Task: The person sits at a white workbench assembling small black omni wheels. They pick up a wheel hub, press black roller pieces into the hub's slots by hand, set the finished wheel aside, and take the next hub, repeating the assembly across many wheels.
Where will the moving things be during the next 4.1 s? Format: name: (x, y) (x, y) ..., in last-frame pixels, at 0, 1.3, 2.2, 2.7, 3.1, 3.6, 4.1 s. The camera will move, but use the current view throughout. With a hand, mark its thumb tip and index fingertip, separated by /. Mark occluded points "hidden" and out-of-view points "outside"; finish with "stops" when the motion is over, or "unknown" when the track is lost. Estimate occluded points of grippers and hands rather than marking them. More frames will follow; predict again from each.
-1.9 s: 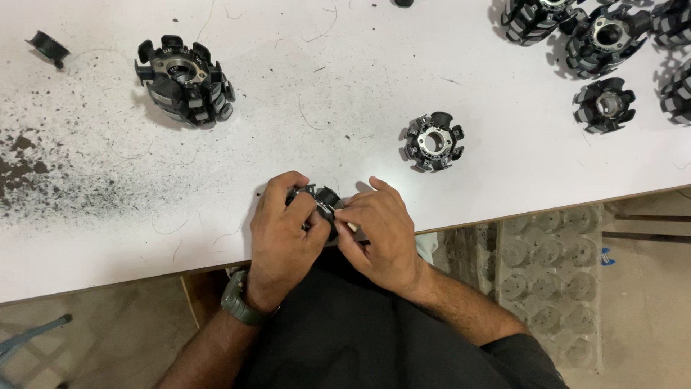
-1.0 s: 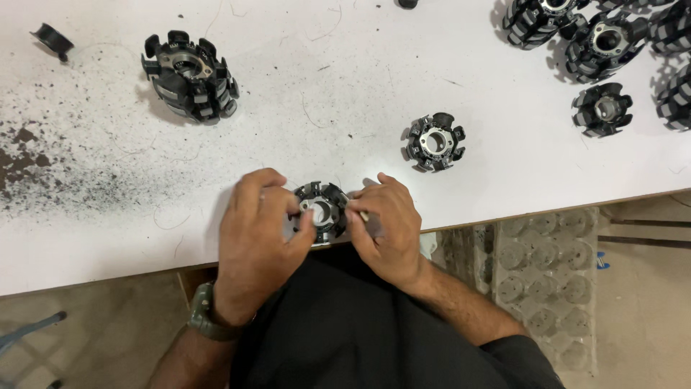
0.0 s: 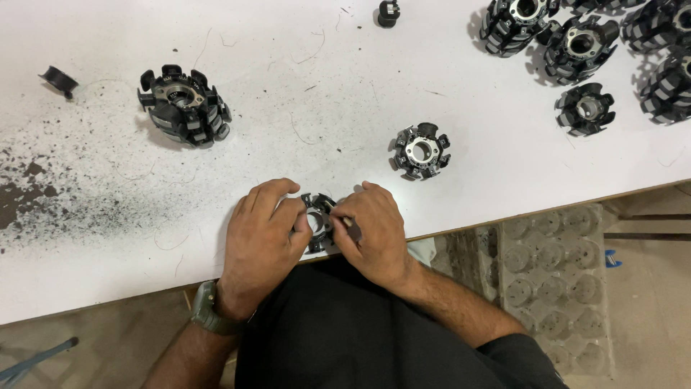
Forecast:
black wheel hub with metal centre: (315, 223) (317, 227) (316, 225) (322, 222) (410, 155) (446, 135) (446, 135)
black wheel hub with metal centre: (421, 150) (421, 150) (421, 150) (421, 150) (450, 118) (478, 94) (478, 94)
black wheel hub with metal centre: (178, 95) (178, 95) (178, 95) (178, 95) (185, 97) (236, 168) (325, 227)
black wheel hub with metal centre: (188, 118) (188, 118) (188, 118) (188, 118) (188, 118) (250, 178) (233, 172)
black wheel hub with metal centre: (194, 132) (194, 132) (194, 132) (194, 132) (194, 132) (257, 189) (238, 191)
small blade with taped handle: (345, 220) (338, 233) (334, 233) (346, 230) (432, 159) (352, 215) (384, 201)
left hand: (300, 216)/(298, 208) (306, 220)/(304, 209) (298, 226)/(299, 215) (298, 233)/(294, 224) (180, 66)/(137, 58) (269, 198)/(203, 104) (329, 256)/(345, 178)
right hand: (335, 220)/(338, 213) (328, 235)/(329, 225) (322, 233)/(325, 227) (336, 226)/(337, 216) (421, 156)/(428, 152) (349, 219)/(353, 212) (386, 206)/(392, 196)

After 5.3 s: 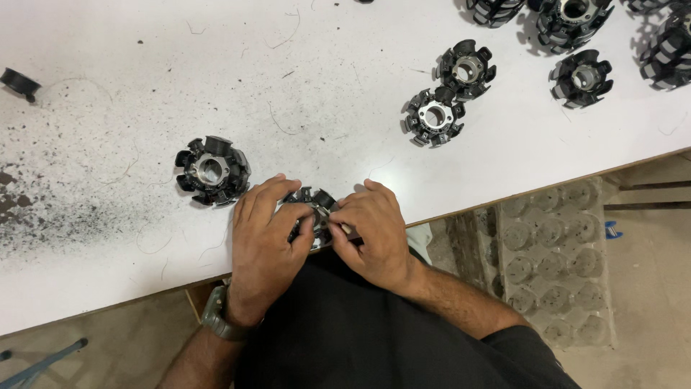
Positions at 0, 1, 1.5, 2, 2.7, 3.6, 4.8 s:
black wheel hub with metal centre: (310, 217) (313, 216) (311, 216) (315, 216) (316, 218) (314, 218) (373, 107)
black wheel hub with metal centre: (211, 170) (211, 170) (211, 170) (211, 170) (211, 170) (211, 170) (306, 219)
small blade with taped handle: (341, 224) (341, 222) (333, 221) (346, 216) (338, 206) (334, 226) (358, 193)
left hand: (306, 219)/(305, 211) (314, 216)/(310, 211) (310, 216)/(306, 210) (311, 213)/(298, 198) (308, 216)/(309, 202) (298, 216)/(295, 208) (322, 247)/(309, 175)
right hand: (333, 226)/(336, 216) (330, 222)/(333, 213) (327, 222)/(327, 213) (337, 214)/(340, 209) (334, 213)/(336, 207) (326, 228)/(327, 220) (361, 203)/(365, 193)

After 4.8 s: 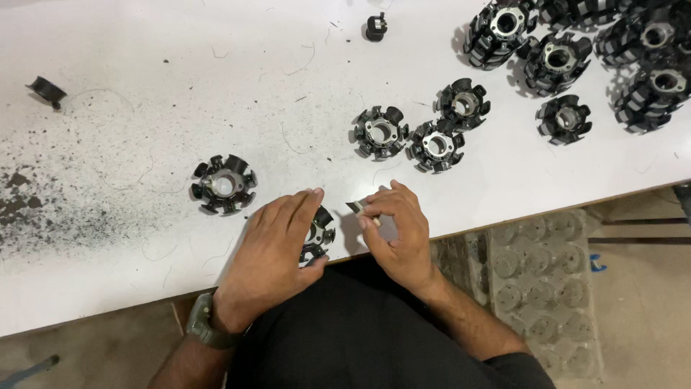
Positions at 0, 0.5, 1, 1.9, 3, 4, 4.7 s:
small blade with taped handle: (362, 211) (340, 237) (334, 240) (335, 237) (342, 227) (342, 223) (336, 234)
left hand: (325, 261)/(317, 191) (309, 234)/(303, 225) (309, 233)/(307, 225) (312, 230)/(306, 227) (297, 233)/(282, 222) (307, 229)/(306, 218) (301, 228)/(299, 219)
right hand: (364, 220)/(369, 211) (332, 241)/(334, 231) (325, 240)/(325, 225) (325, 238)/(326, 226) (335, 230)/(341, 220) (334, 226)/(336, 217) (326, 236)/(327, 225)

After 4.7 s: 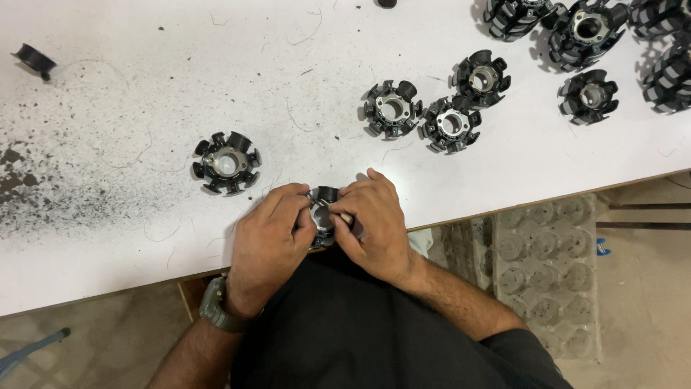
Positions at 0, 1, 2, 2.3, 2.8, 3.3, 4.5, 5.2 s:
black wheel hub with metal centre: (322, 216) (323, 216) (339, 135) stops
black wheel hub with metal centre: (226, 163) (226, 163) (303, 213) (308, 211) (306, 212) (310, 213) stops
left hand: (307, 210)/(306, 200) (305, 215)/(302, 210) (320, 234)/(299, 190) (311, 215)/(304, 205) (307, 217)/(305, 209) (308, 215)/(305, 207) (294, 204)/(284, 200) (303, 210)/(292, 193)
right hand: (334, 219)/(335, 207) (332, 224)/(333, 215) (353, 220)/(360, 210) (334, 222)/(336, 212) (327, 222)/(327, 209) (329, 221)/(328, 210) (334, 216)/(336, 207) (335, 209)/(340, 204)

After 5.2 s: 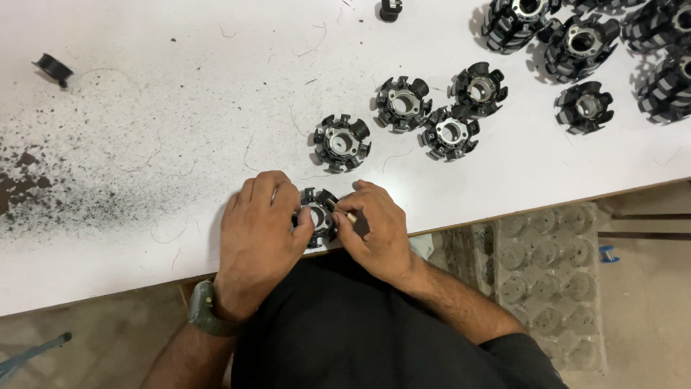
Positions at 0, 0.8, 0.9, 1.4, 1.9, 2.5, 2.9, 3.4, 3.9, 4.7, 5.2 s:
black wheel hub with metal centre: (450, 133) (450, 133) (450, 133) (450, 133) (450, 133) (450, 133) (450, 133) (485, 124) (490, 98) (620, 93) (651, 53)
black wheel hub with metal centre: (478, 90) (478, 90) (478, 90) (478, 90) (478, 90) (478, 90) (478, 90) (478, 90) (479, 104) (604, 95) hidden
black wheel hub with metal centre: (403, 104) (403, 104) (403, 104) (403, 104) (403, 104) (403, 104) (403, 104) (403, 104) (415, 115) (504, 64) hidden
black wheel hub with metal centre: (341, 143) (341, 143) (341, 143) (341, 143) (341, 143) (341, 143) (341, 143) (354, 143) (424, 104) (515, 49) hidden
black wheel hub with metal centre: (314, 217) (317, 218) (320, 219) (319, 222) (322, 224) (323, 222) (325, 216) (345, 141) (411, 109) (507, 60) (602, 1)
stack of black wheel hubs: (515, 22) (515, 22) (515, 22) (515, 22) (515, 22) (515, 22) (515, 22) (515, 22) (515, 22) (521, 11) outside
stack of black wheel hubs: (577, 49) (577, 49) (577, 49) (577, 49) (577, 49) (577, 49) (577, 49) (577, 49) (577, 49) (577, 49) outside
small blade with taped handle: (348, 215) (350, 212) (349, 212) (343, 224) (343, 224) (344, 222) (386, 202) stops
left hand: (305, 213)/(295, 196) (306, 214)/(306, 202) (314, 220)/(313, 207) (310, 214)/(308, 201) (307, 218)/(305, 207) (306, 216)/(301, 202) (350, 247)/(340, 174) (365, 161)/(375, 90) (429, 137)/(452, 60) (520, 93)/outside (621, 29)/outside
right hand: (336, 213)/(342, 208) (339, 212)/(343, 205) (339, 213)/(344, 205) (332, 224)/(334, 215) (332, 224)/(335, 214) (337, 224)/(338, 214) (428, 171)/(441, 158) (454, 149)/(477, 129) (467, 119)/(494, 102) (573, 77)/(643, 71) (623, 28)/(685, 17)

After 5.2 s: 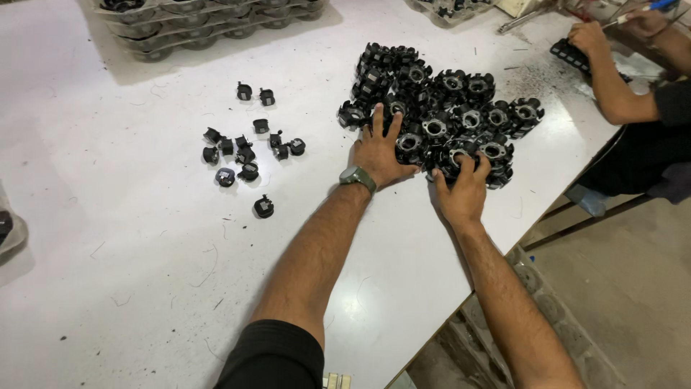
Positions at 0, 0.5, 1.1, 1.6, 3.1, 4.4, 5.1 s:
small blade with taped handle: (337, 380) (337, 380) (351, 382) (344, 274) hidden (311, 368) (317, 372)
left hand: (426, 174)/(404, 101) (293, 323)/(277, 276) (292, 278)/(266, 239) outside/(320, 388) outside outside outside/(196, 362)
right hand: (430, 162)/(459, 145) (355, 320)/(351, 262) outside/(348, 373) (341, 281)/(349, 275) (244, 359)/(240, 354) (315, 379)/(307, 384) (323, 387)/(313, 387)

